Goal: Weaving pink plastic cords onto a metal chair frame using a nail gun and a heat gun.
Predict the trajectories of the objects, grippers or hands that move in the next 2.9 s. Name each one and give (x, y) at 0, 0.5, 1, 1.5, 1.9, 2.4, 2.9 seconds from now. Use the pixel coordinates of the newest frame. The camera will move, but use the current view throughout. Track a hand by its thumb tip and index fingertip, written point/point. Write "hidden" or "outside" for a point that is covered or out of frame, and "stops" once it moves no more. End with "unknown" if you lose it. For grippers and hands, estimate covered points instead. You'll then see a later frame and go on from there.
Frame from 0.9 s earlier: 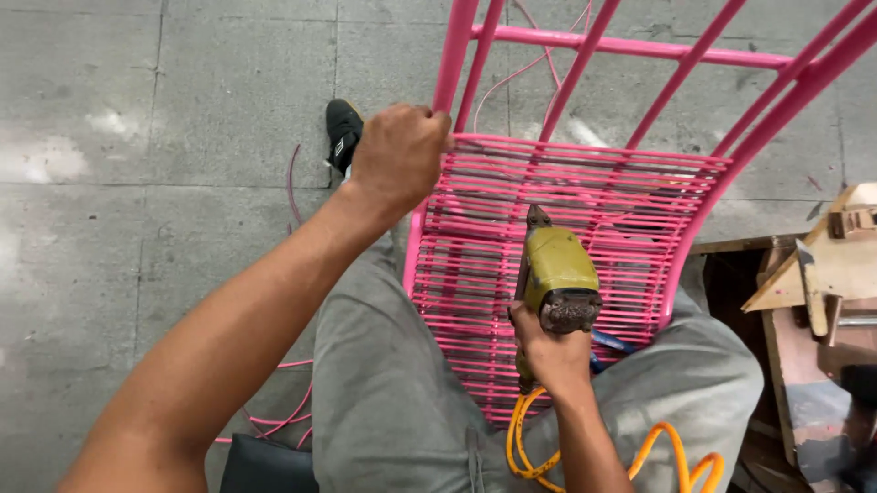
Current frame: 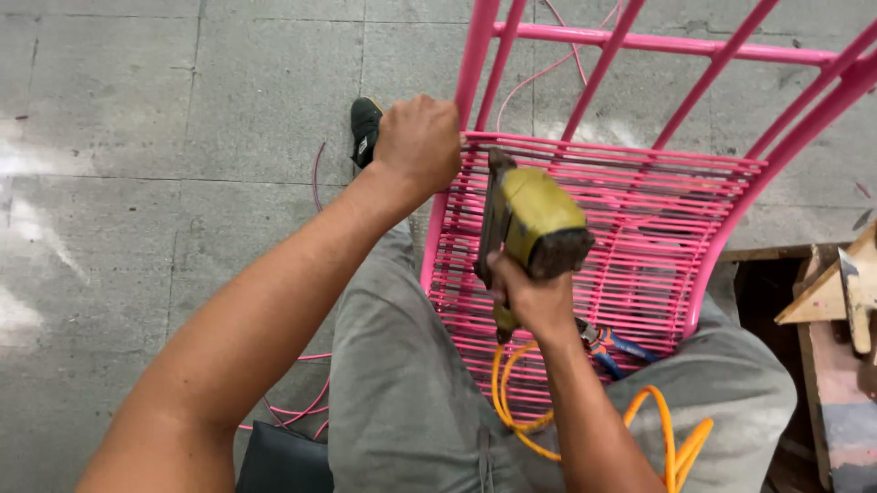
yellow pneumatic nail gun with orange hose: (529, 233) (517, 211) (518, 267) (484, 342) (468, 340) stops
left hand: (459, 141)/(441, 136) (449, 142)/(439, 133) (469, 145)/(443, 141) (464, 156)/(441, 156) (462, 160)/(447, 163) (474, 152)/(460, 156) (457, 140)/(435, 137)
right hand: (495, 256)/(500, 267) (489, 234)/(494, 249) (514, 291)/(517, 271) (495, 304)/(508, 306) (499, 148)/(490, 156) (493, 147)/(482, 157) (494, 169)/(493, 154)

